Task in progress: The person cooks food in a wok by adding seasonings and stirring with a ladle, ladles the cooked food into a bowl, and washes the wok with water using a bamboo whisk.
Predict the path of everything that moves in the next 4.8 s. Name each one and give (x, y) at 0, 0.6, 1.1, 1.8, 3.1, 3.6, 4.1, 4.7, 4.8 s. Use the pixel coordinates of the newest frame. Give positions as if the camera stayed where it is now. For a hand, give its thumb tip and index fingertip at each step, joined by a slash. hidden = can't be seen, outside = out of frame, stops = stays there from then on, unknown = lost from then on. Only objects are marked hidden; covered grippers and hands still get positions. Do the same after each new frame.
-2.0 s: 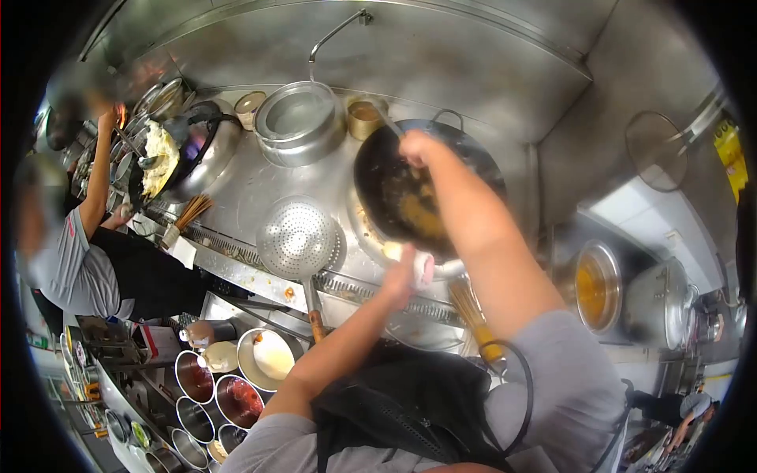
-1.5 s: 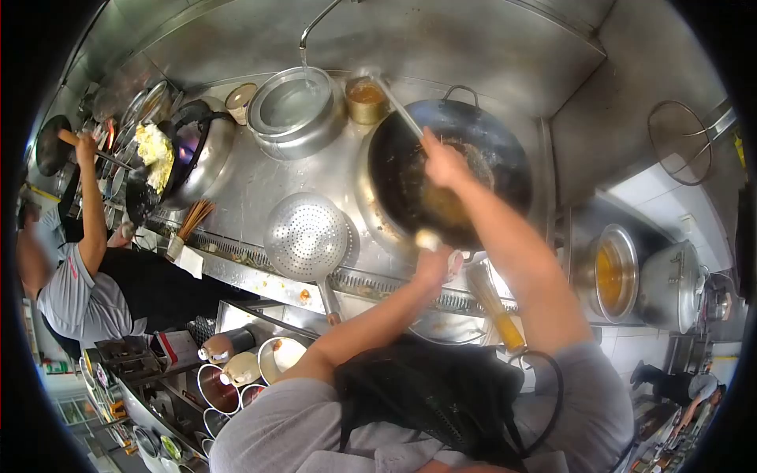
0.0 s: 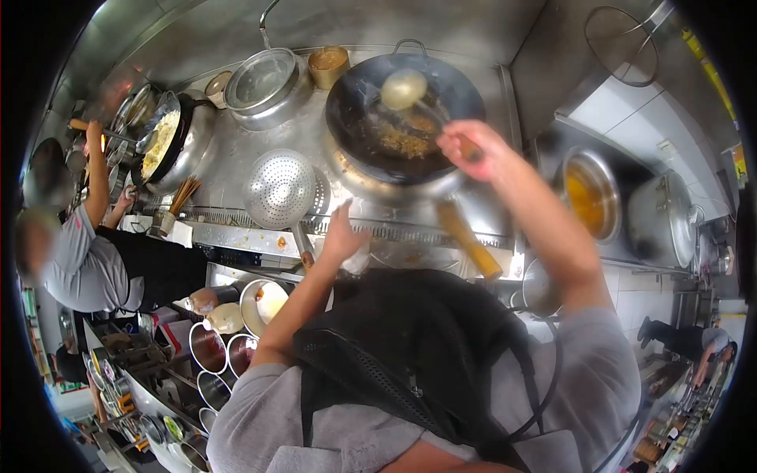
long steel ladle with wooden grip: (426, 109) (458, 135) (280, 69) (332, 35) (448, 152) (414, 155) (346, 93) (384, 91) (379, 97)
perforated steel skimmer: (282, 194) (284, 194) (279, 182) (319, 89) (279, 137) (286, 161) stops
bamboo whisk with yellow handle: (468, 241) (468, 241) (468, 241) (468, 241) (468, 241) (468, 237) (467, 234) (442, 118) (438, 103)
left hand: (366, 231)/(349, 202) (319, 251)/(299, 243) (305, 253)/(302, 248) (331, 165)/(328, 163) (309, 238)/(290, 216) (325, 229)/(304, 194) (300, 39)/(298, 47) (375, 38)/(373, 46) (370, 54)/(367, 60)
right hand: (445, 129)/(452, 131) (479, 231)/(485, 202) (284, 109)/(291, 91) (348, 50)/(347, 56) (469, 211)/(471, 182) (423, 204)/(427, 190) (477, 267)/(485, 240) (470, 130)/(466, 123) (463, 121)/(459, 115)

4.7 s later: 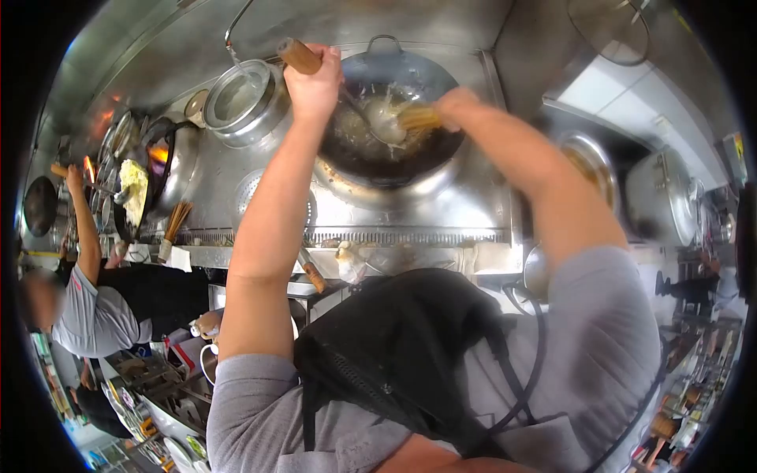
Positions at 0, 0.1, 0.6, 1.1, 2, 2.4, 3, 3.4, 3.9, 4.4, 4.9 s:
long steel ladle with wooden grip: (352, 104) (349, 112) (332, 115) (329, 92) (354, 99) (338, 139) (331, 165) (333, 163) (314, 118) (331, 123) (341, 119)
bamboo whisk with yellow handle: (423, 117) (416, 103) (389, 140) (400, 134) (422, 114) (435, 117) (409, 77) (401, 84) (437, 38) (463, 93) (471, 110)
left hand: (335, 48)/(335, 57) (333, 67)/(331, 74) (311, 69)/(308, 73) (312, 22)/(316, 33) (340, 37)/(341, 48) (382, 200)/(388, 183) (312, 231)/(316, 207) (291, 205)/(283, 203) (276, 175)/(264, 175) (302, 177)/(293, 181) (324, 186)/(318, 191)
right hand: (454, 127)/(449, 119) (444, 120)/(440, 113) (422, 152)/(406, 137) (436, 142)/(431, 135) (452, 124)/(438, 110) (485, 142)/(467, 115) (448, 126)/(435, 80) (438, 129)/(429, 87) (473, 107)/(481, 53) (494, 144)/(497, 93) (481, 152)/(495, 107)

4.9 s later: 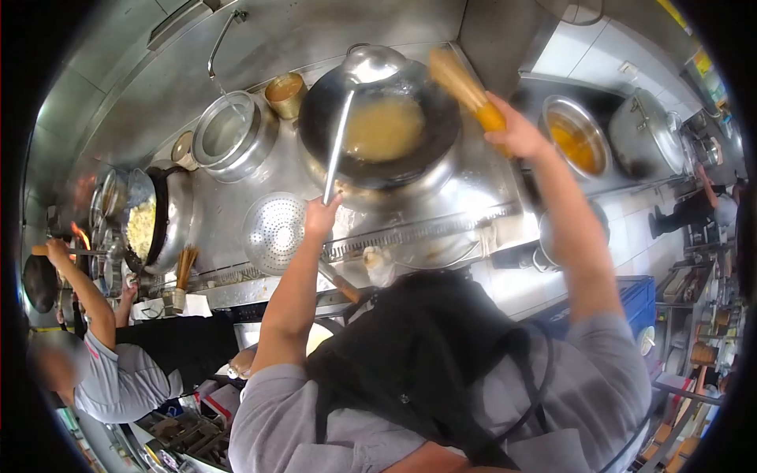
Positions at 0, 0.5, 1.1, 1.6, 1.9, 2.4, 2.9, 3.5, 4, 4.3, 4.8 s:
long steel ladle with wooden grip: (342, 128) (388, 193) (517, 228) (509, 230) (510, 225) (492, 193) stops
bamboo whisk with yellow handle: (468, 92) (458, 150) (567, 218) (521, 186) (528, 187) (541, 159) (462, 145) (372, 153) (338, 130) (353, 132) (397, 115)
white and pink cloth: (378, 266) (378, 266) (378, 266) (378, 266) (378, 266) (361, 256) (340, 244) (384, 181) (333, 179) (330, 172) (323, 168)
left hand: (338, 195)/(333, 203) (390, 253)/(384, 271) (513, 267)/(505, 247) (503, 274)/(495, 255) (509, 270)/(498, 254) (405, 247)/(385, 234) (342, 235)/(340, 228) (386, 175)/(382, 174) (350, 175)/(336, 181) (346, 174)/(331, 177) (341, 170)/(327, 167)
right hand: (486, 128)/(488, 85) (464, 194)/(479, 158) (560, 258)/(569, 232) (510, 224)/(527, 205) (520, 225)/(535, 206) (528, 210)/(544, 184) (484, 190)/(492, 156) (402, 156)/(399, 146) (361, 139)/(364, 133) (373, 129)/(377, 127) (411, 110)/(423, 105)

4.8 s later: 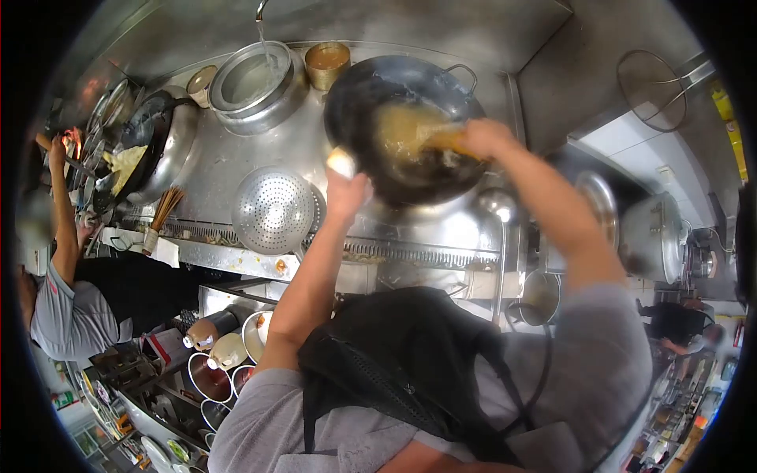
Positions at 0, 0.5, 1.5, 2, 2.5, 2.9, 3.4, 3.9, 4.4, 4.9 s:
bamboo whisk with yellow handle: (440, 140) (456, 173) (456, 155) (429, 181) (391, 133) (376, 152) (396, 120) (419, 101) (367, 118) (402, 106)
right hand: (458, 142)/(470, 139) (482, 180)/(484, 174) (482, 163)/(488, 158) (456, 193)/(452, 178) (411, 155)/(416, 136) (399, 174)/(402, 164) (409, 148)/(418, 142) (433, 127)/(440, 126) (383, 146)/(390, 134) (414, 132)/(425, 133)

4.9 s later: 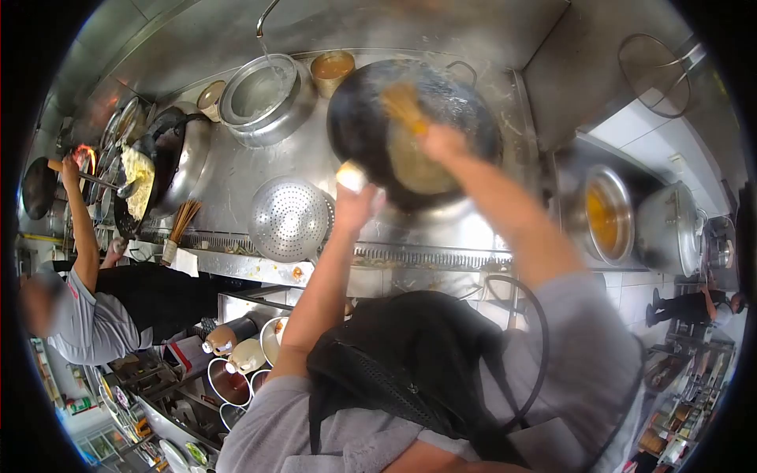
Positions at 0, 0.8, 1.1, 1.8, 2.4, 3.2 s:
black wok: (414, 135) (431, 157) (453, 148) (436, 151) (415, 126) (411, 126)
bamboo whisk with yellow handle: (407, 111) (544, 216) (533, 213) (547, 166) (387, 101) (380, 154)
white and pink cloth: (355, 181) (349, 171) (372, 155) (352, 197) (400, 200) (395, 198)
left hand: (373, 187)/(365, 179) (367, 186)/(360, 171) (388, 172)/(362, 159) (368, 210)/(358, 194) (417, 201)/(412, 196) (412, 200)/(406, 192)
right hand: (420, 136)/(431, 136) (553, 236)/(548, 228) (541, 220)/(533, 213) (555, 185)/(551, 173) (387, 141)/(402, 108) (413, 189)/(400, 155)

